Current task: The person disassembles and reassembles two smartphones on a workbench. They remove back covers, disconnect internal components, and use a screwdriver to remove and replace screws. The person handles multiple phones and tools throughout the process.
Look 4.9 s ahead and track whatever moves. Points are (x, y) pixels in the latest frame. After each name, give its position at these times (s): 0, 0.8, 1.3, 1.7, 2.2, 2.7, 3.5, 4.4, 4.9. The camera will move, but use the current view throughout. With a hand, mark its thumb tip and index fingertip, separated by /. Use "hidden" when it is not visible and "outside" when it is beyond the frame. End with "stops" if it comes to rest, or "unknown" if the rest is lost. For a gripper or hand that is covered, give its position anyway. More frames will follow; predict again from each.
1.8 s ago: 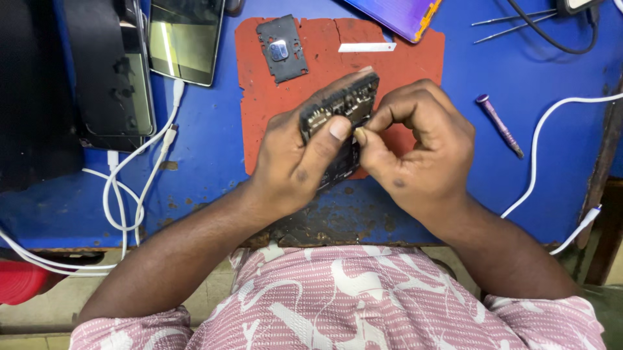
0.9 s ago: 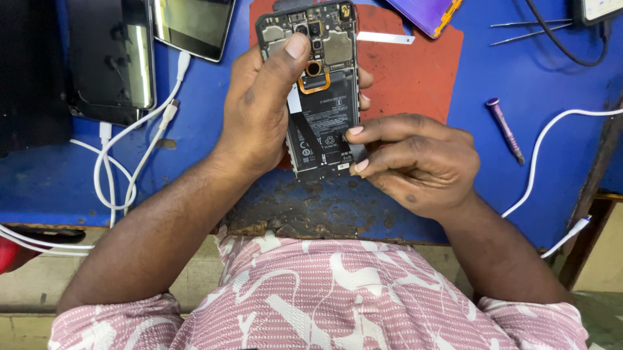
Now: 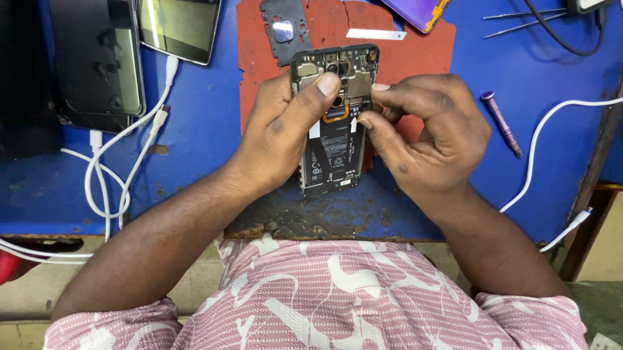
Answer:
opened black smartphone: (334, 119) (313, 121) (289, 101) (271, 99) (266, 92) (260, 71) (257, 59) (279, 70) (306, 80)
black charging cable: (555, 39) (555, 39) (555, 39) (555, 39) (524, 47) (482, 63) (375, 102) (380, 72) (410, 21)
left hand: (323, 83)/(351, 90) (302, 83)/(322, 89) (278, 60)/(307, 59) (249, 53)/(285, 46) (238, 41)/(282, 34) (198, 19)/(258, 14) (178, 14)/(258, 12) (208, 45)/(264, 5) (250, 80)/outside
right hand: (363, 116)/(384, 96) (345, 126)/(337, 95) (465, 75)/(463, 59) (574, 30)/(591, 19) (579, 21)/(587, 13) (523, 90)/(548, 82) (330, 148)/(354, 148) (351, 150)/(374, 129) (308, 154)/(328, 62)

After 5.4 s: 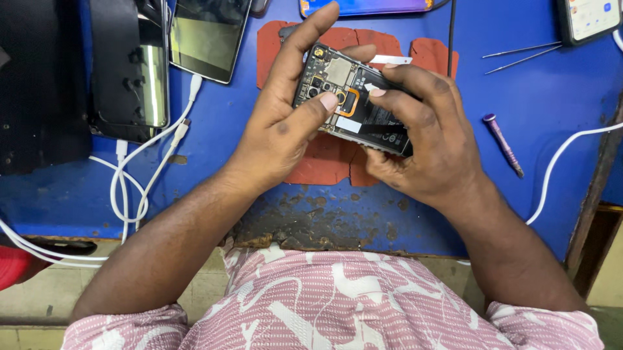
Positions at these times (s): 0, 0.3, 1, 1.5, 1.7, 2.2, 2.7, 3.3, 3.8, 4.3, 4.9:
opened black smartphone: (356, 101) (358, 100) (363, 101) (362, 104) (365, 106) (364, 109) (363, 110) (367, 107) (378, 112) (382, 123) (344, 74)
black charging cable: (452, 39) (452, 39) (452, 39) (452, 39) (452, 39) (452, 39) (452, 39) (452, 39) (452, 39) (452, 39) (414, 50)
left hand: (333, 99)/(327, 9) (337, 97)/(326, 9) (333, 123)/(335, 22) (335, 125)/(343, 33) (337, 131)/(344, 44) (340, 135)/(347, 49) (346, 134)/(353, 49) (341, 123)/(342, 38) (352, 133)/(355, 78) (359, 123)/(347, 109) (283, 46)/(288, 60)
right hand: (371, 138)/(381, 93) (366, 138)/(378, 88) (354, 153)/(370, 116) (353, 146)/(362, 111) (361, 134)/(370, 120) (365, 132)/(373, 123) (362, 130)/(373, 121) (360, 143)/(374, 117) (365, 144)/(392, 99) (386, 152)/(393, 106) (428, 97)/(442, 83)

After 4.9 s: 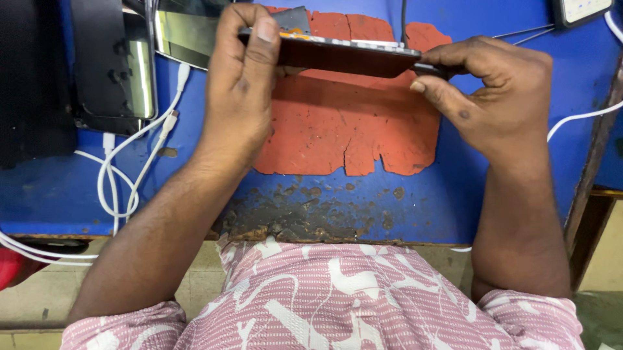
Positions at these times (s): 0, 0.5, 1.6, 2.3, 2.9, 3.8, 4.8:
opened black smartphone: (333, 55) (336, 58) (337, 55) (333, 58) (330, 62) (370, 94) (364, 91)
black charging cable: (404, 24) (403, 26) (457, 25) (499, 27) (480, 28) stops
left hand: (267, 25)/(275, 41) (267, 26)/(278, 42) (225, 3)/(257, 24) (247, 21)/(263, 32) (257, 32)/(269, 40) (325, 108)/(312, 30) (334, 117)/(344, 44)
right hand: (420, 79)/(434, 63) (420, 74)/(430, 68) (444, 82)/(466, 58) (422, 85)/(435, 91) (420, 86)/(432, 90) (391, 100)/(401, 102) (370, 83)/(382, 79)

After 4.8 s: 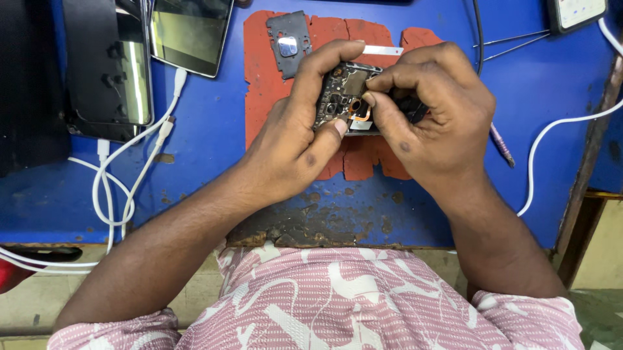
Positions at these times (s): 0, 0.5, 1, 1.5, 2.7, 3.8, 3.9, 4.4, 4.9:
opened black smartphone: (364, 99) (365, 101) (366, 97) (344, 139) (366, 100) (354, 113) (351, 114) (359, 107) (356, 104)
left hand: (334, 125)/(344, 53) (336, 125)/(348, 57) (329, 123)/(341, 41) (289, 133)/(291, 47) (324, 124)/(341, 38) (330, 127)/(348, 41) (329, 127)/(347, 44) (325, 121)/(339, 34) (326, 114)/(335, 33)
right hand: (370, 91)/(382, 88) (371, 95)/(385, 85) (388, 110)/(402, 104) (483, 241)/(470, 240) (435, 137)/(446, 122) (368, 112)/(354, 92) (365, 116)/(352, 93) (396, 115)/(380, 102) (346, 152)/(357, 106)

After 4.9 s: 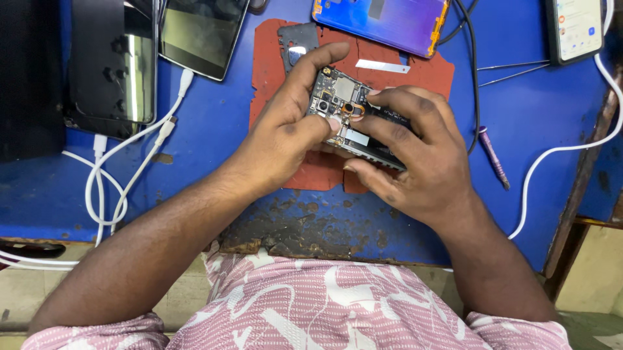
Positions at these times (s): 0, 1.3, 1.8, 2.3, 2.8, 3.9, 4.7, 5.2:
opened black smartphone: (360, 119) (347, 115) (359, 116) (370, 122) (374, 141) (368, 127) (351, 100) (351, 101)
left hand: (329, 126)/(345, 47) (330, 127)/(344, 45) (326, 126)/(342, 46) (340, 115)/(341, 39) (354, 134)/(352, 110) (342, 113)/(338, 94) (316, 80)/(310, 63) (318, 82)/(312, 65)
right hand: (346, 166)/(362, 121) (346, 155)/(351, 120) (350, 159)/(363, 113) (371, 162)/(375, 120) (401, 156)/(375, 129) (420, 142)/(378, 112) (427, 106)/(403, 97) (423, 110)/(403, 97)

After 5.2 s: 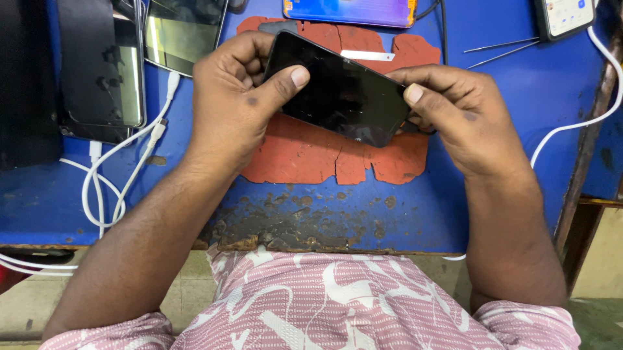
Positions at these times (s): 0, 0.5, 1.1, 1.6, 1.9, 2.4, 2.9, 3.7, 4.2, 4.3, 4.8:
opened black smartphone: (338, 89) (349, 93) (358, 86) (358, 95) (360, 110) (368, 98) (369, 97) (366, 96) (367, 100) (372, 101) (370, 118)
left hand: (303, 72)/(296, 56) (315, 87)/(306, 61) (311, 102)/(311, 57) (317, 107)/(316, 72) (323, 119)/(324, 84) (312, 124)/(331, 54) (308, 123)/(328, 49) (310, 120)/(328, 53) (328, 103)/(331, 70) (330, 106)/(333, 71) (323, 105)/(340, 96)
right hand: (410, 94)/(390, 82) (394, 109)/(392, 84) (406, 101)/(408, 76) (412, 111)/(408, 92) (412, 120)/(403, 107) (417, 99)/(406, 91) (419, 97)/(406, 91) (417, 99)/(405, 90) (419, 106)/(407, 94) (426, 107)/(413, 96) (407, 137)/(390, 96)

